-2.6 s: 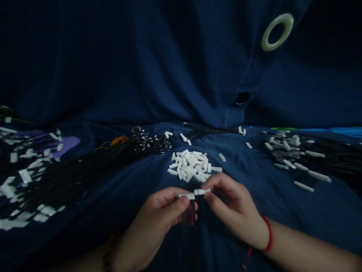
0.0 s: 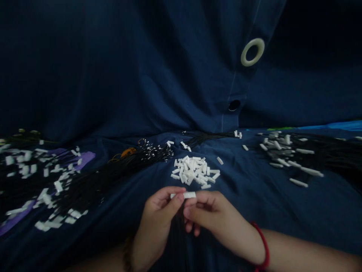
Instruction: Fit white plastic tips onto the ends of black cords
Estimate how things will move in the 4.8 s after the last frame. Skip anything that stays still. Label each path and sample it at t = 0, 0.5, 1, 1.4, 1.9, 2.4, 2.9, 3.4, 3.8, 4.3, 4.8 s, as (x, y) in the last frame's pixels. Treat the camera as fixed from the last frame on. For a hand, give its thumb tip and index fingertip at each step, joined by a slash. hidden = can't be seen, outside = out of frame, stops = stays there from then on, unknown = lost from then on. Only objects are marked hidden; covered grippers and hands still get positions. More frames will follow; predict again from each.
white plastic tip: (189, 195) (184, 193) (183, 193) (181, 193) (181, 195) (184, 195) (185, 197) (187, 197) (189, 198) (184, 192) (186, 193)
bunch of black cords: (181, 228) (177, 226) (179, 228) (176, 223) (177, 224) (179, 226) (181, 226) (184, 227) (186, 227) (179, 224) (178, 225)
left hand: (184, 194)/(183, 192) (178, 190)/(181, 186) (177, 192)/(183, 188) (178, 192)/(182, 188) (178, 192)/(183, 189) (179, 193)/(184, 190) (179, 193)/(185, 191) (183, 198)/(188, 193) (185, 197)/(192, 192) (179, 192)/(184, 188) (181, 192)/(187, 190)
right hand: (181, 211)/(183, 217) (209, 204)/(205, 203) (243, 161)/(225, 155) (191, 197)/(191, 209) (194, 208)/(202, 218) (192, 204)/(200, 218) (193, 204)/(201, 218) (191, 203)/(193, 215) (194, 202)/(197, 219) (197, 205)/(191, 203) (188, 222)/(189, 231)

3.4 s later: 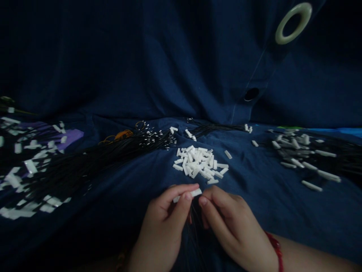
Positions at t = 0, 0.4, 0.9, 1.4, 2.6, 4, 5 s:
white plastic tip: (196, 193) (200, 195) (192, 187) (195, 189) (196, 191) (192, 189) (189, 187)
bunch of black cords: (192, 230) (196, 232) (185, 225) (185, 227) (185, 230) (185, 229) (182, 225)
left hand: (191, 194)/(196, 188) (195, 194)/(203, 188) (186, 186)/(191, 181) (189, 188)/(196, 184) (190, 187)/(197, 184) (189, 187)/(194, 184) (184, 185)/(188, 182)
right hand: (202, 202)/(202, 216) (206, 201)/(209, 221) (210, 205)/(203, 202) (198, 225)/(198, 235) (201, 228)/(198, 234) (250, 191)/(221, 194) (206, 196)/(207, 213)

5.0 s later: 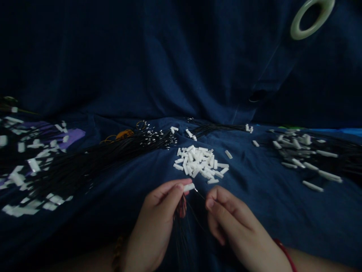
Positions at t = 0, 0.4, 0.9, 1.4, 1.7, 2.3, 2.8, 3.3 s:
white plastic tip: (189, 187) (190, 187) (190, 187) (194, 189) (196, 193) (195, 191) (191, 187) (191, 186)
bunch of black cords: (182, 224) (184, 224) (185, 224) (189, 227) (192, 230) (189, 229) (183, 226) (183, 226)
left hand: (184, 184)/(188, 181) (185, 185)/(189, 181) (185, 186)/(189, 182) (191, 189)/(195, 185) (193, 191)/(200, 187) (191, 188)/(195, 184) (188, 182)/(193, 180) (186, 183)/(192, 181)
right hand: (206, 195)/(207, 213) (206, 196)/(210, 216) (205, 199)/(209, 219) (199, 192)/(199, 207) (199, 196)/(200, 210) (203, 199)/(201, 200) (217, 234)/(212, 235) (234, 251)/(225, 251)

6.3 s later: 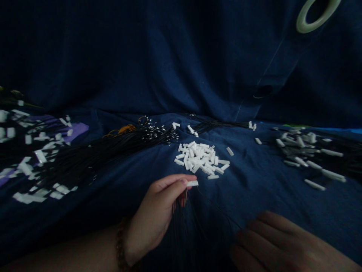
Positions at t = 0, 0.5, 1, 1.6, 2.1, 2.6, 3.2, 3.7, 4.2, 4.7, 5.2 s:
white plastic tip: (192, 184) (192, 183) (194, 184) (193, 183) (193, 184) (194, 186) (194, 186) (191, 185) (202, 222) (195, 215) (197, 220)
bunch of black cords: (182, 219) (182, 219) (183, 220) (181, 220) (179, 223) (181, 224) (183, 221) (182, 238) outside (196, 260) (198, 267)
left hand: (188, 179)/(196, 179) (189, 180)/(196, 179) (189, 179)/(197, 179) (189, 180)/(196, 179) (189, 181)/(197, 179) (190, 181)/(197, 181) (190, 181)/(195, 181) (187, 182)/(191, 176) (200, 221)/(200, 211) (192, 214)/(193, 209) (195, 218)/(195, 212)

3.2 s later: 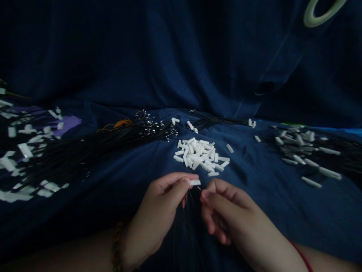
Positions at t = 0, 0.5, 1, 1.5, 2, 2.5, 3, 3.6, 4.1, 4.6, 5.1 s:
white plastic tip: (195, 183) (193, 182) (205, 221) (196, 214) (199, 219) (196, 215) (196, 214) (196, 213) (197, 214) (197, 214) (201, 213)
bunch of black cords: (183, 220) (184, 239) outside (198, 261) (200, 269) (197, 265) (196, 264) (197, 264) (198, 267) (200, 269) (204, 267)
left hand: (190, 178)/(196, 178) (189, 179)/(192, 173) (203, 221)/(202, 209) (193, 213)/(193, 208) (197, 217)/(197, 211) (192, 213)/(194, 209) (193, 213)/(194, 207) (194, 211)/(194, 205) (194, 217)/(193, 214) (193, 214)/(194, 213) (196, 215)/(198, 218)
right hand: (200, 189)/(204, 204) (210, 217)/(209, 237) (224, 241)/(221, 269) (212, 232)/(216, 257) (215, 239)/(216, 261) (213, 231)/(211, 259) (209, 232)/(210, 250) (209, 229)/(213, 248) (209, 230)/(214, 251) (208, 232)/(213, 252) (208, 225)/(210, 245)

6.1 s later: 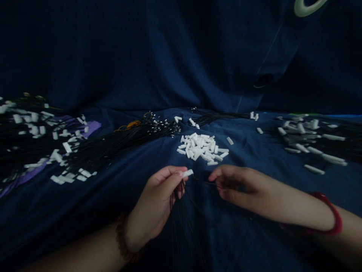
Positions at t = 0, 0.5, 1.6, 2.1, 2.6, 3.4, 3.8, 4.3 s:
white plastic tip: (188, 173) (189, 174) (191, 177) (189, 175) (187, 176) (192, 187) stops
bunch of black cords: (180, 210) (180, 211) (182, 214) (181, 212) (181, 212) (190, 221) stops
left hand: (184, 172)/(188, 172) (185, 172)/(188, 173) (188, 175)/(192, 175) (186, 173)/(190, 174) (185, 174)/(189, 175) (188, 187)/(190, 188) (187, 186)/(189, 188) (188, 188)/(190, 191)
right hand: (221, 190)/(210, 181) (219, 184)/(209, 176) (199, 219)/(197, 231) unknown

